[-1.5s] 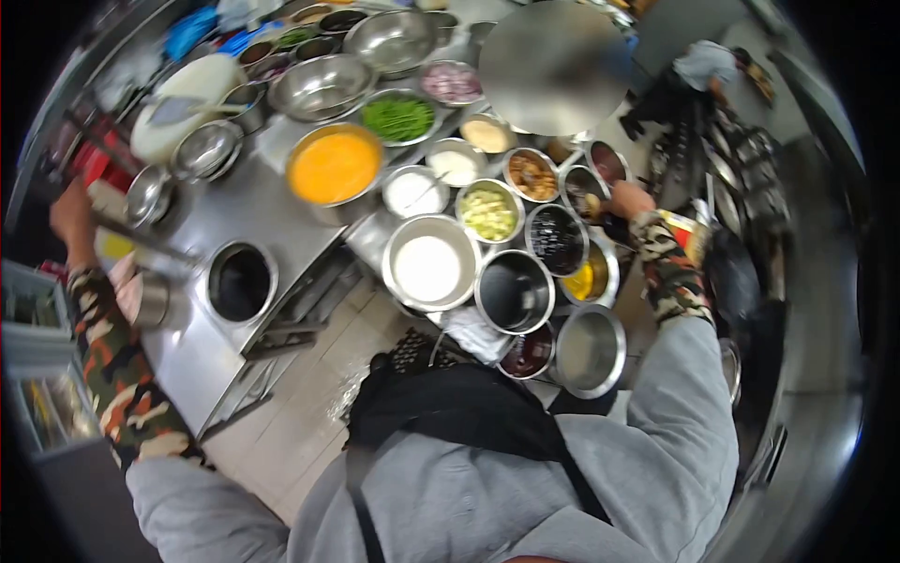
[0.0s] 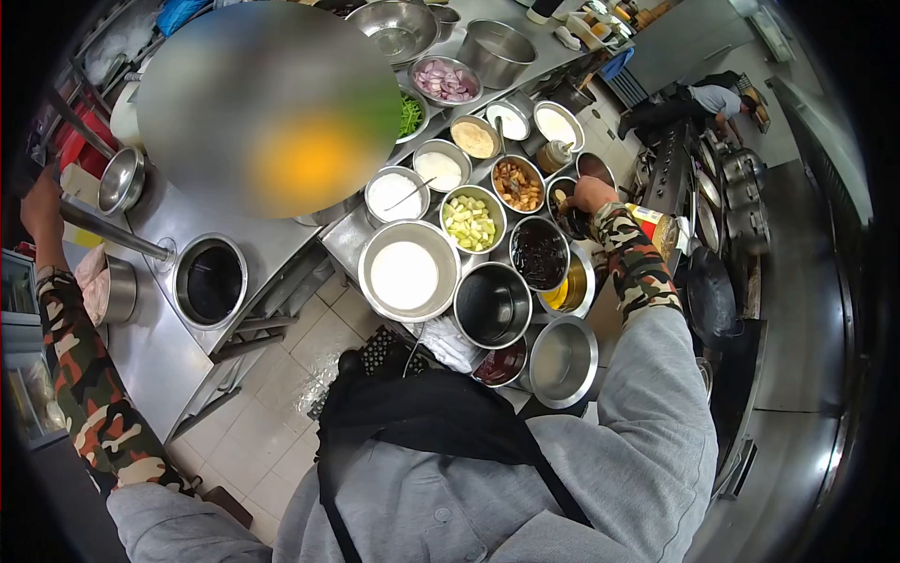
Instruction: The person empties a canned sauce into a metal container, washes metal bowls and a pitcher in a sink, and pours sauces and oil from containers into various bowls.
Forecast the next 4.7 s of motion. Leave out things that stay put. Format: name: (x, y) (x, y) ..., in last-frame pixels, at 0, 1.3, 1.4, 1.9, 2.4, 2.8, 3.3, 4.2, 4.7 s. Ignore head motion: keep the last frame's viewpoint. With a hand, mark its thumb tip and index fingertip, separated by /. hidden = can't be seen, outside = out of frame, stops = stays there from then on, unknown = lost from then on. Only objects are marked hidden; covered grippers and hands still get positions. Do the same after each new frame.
right hand: (568, 202)/(582, 191) (585, 219)/(591, 202) stops

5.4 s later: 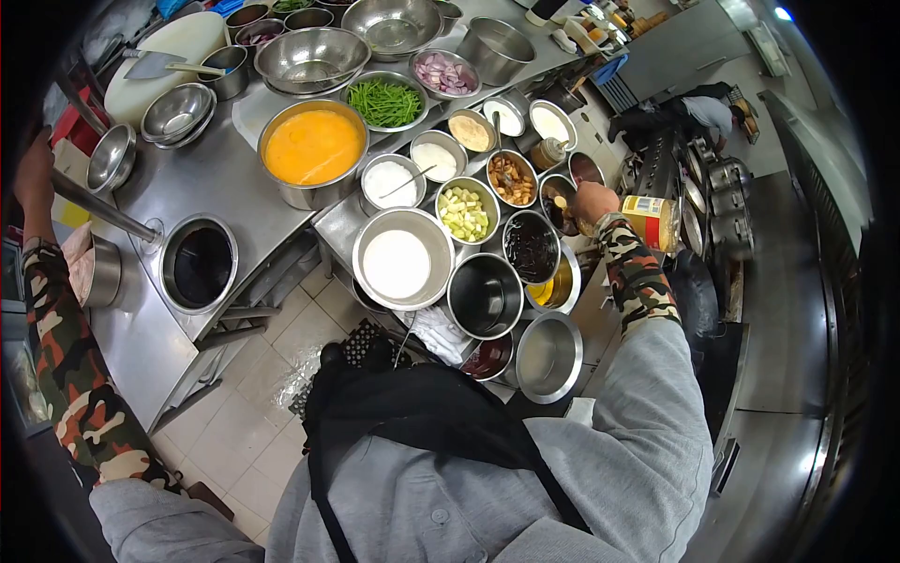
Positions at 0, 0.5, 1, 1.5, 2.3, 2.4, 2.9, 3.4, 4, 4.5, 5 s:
plastic oil bottle with yellow and red label: (640, 221) (641, 219) (641, 220) (644, 215) (643, 210) (643, 210) (641, 209) (642, 234) (607, 245) (644, 197) (602, 246)
right hand: (573, 211)/(585, 198) (575, 212)/(583, 198) (576, 215)/(585, 199) (579, 212)/(586, 197) (578, 208)/(585, 194) (578, 211)/(585, 196) (572, 213)/(582, 196) (577, 211)/(592, 203) (614, 220)/(624, 234) (596, 202)/(596, 206) (602, 215)/(614, 229)

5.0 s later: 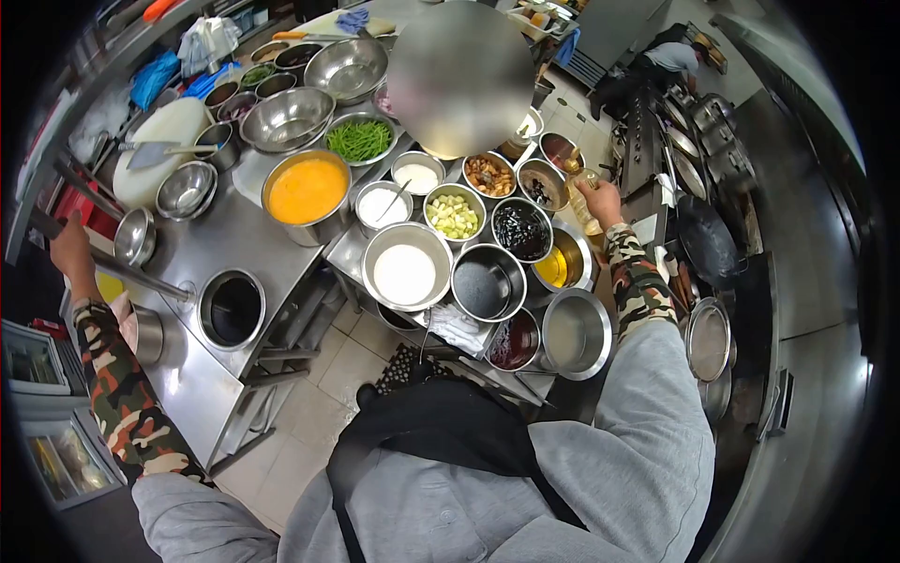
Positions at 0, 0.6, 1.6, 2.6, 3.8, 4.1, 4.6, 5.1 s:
plastic oil bottle with yellow and red label: (588, 208) (369, 161) (209, 214) stops
steel bowl for dark sauce: (232, 308) (232, 308) (261, 316) (526, 183) (542, 169) (543, 168) (540, 168) (534, 167)
fine mesh strainer with handle: (709, 339) (709, 339) (709, 339) (626, 197) (607, 195) (609, 198) stops
left hand: (77, 207)/(76, 225) (137, 296)/(131, 303) (227, 339)/(237, 342) (499, 179)/(501, 185) (528, 159)/(525, 170) (532, 157)/(528, 167) (529, 157)/(524, 168) (522, 152)/(515, 164)
right hand: (578, 180)/(595, 190) (385, 136)/(390, 127) (470, 301)/(472, 287) (628, 306)/(621, 299) (601, 286)/(596, 282) stops

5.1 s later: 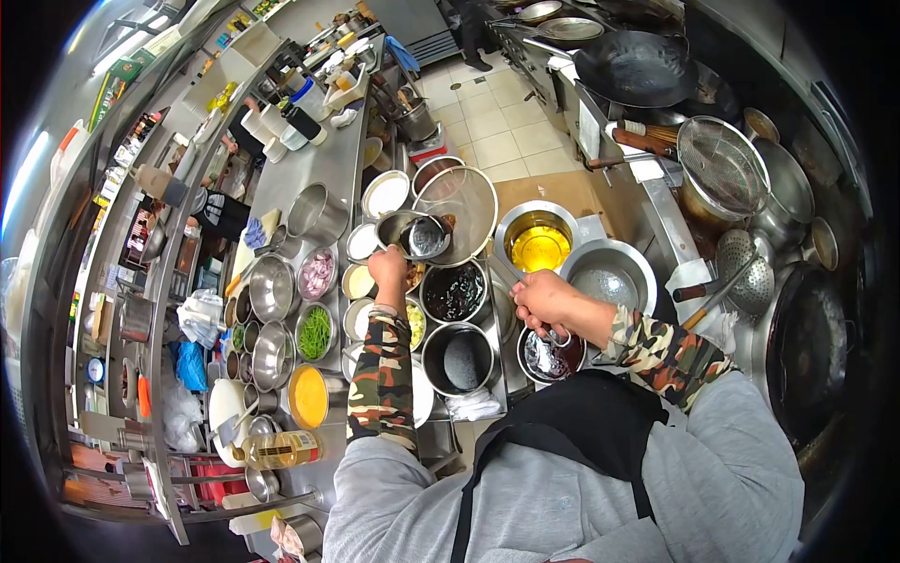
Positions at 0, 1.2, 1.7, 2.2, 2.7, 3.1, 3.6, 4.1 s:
steel bowl for dark sauce: (413, 234) (408, 223) (407, 224) (415, 222) (418, 220) (422, 217) (428, 201) (395, 217)
fine mesh strainer with handle: (454, 215) (461, 218) (466, 214) (467, 212) (468, 212) (465, 213) (463, 214) (436, 227)
left hand: (390, 241)/(397, 252) (386, 232)/(388, 238) (385, 227)/(388, 240) (396, 227)/(393, 238) (399, 221)/(398, 233) (406, 218)/(402, 229) (425, 213)/(416, 216) (375, 233)/(388, 241)

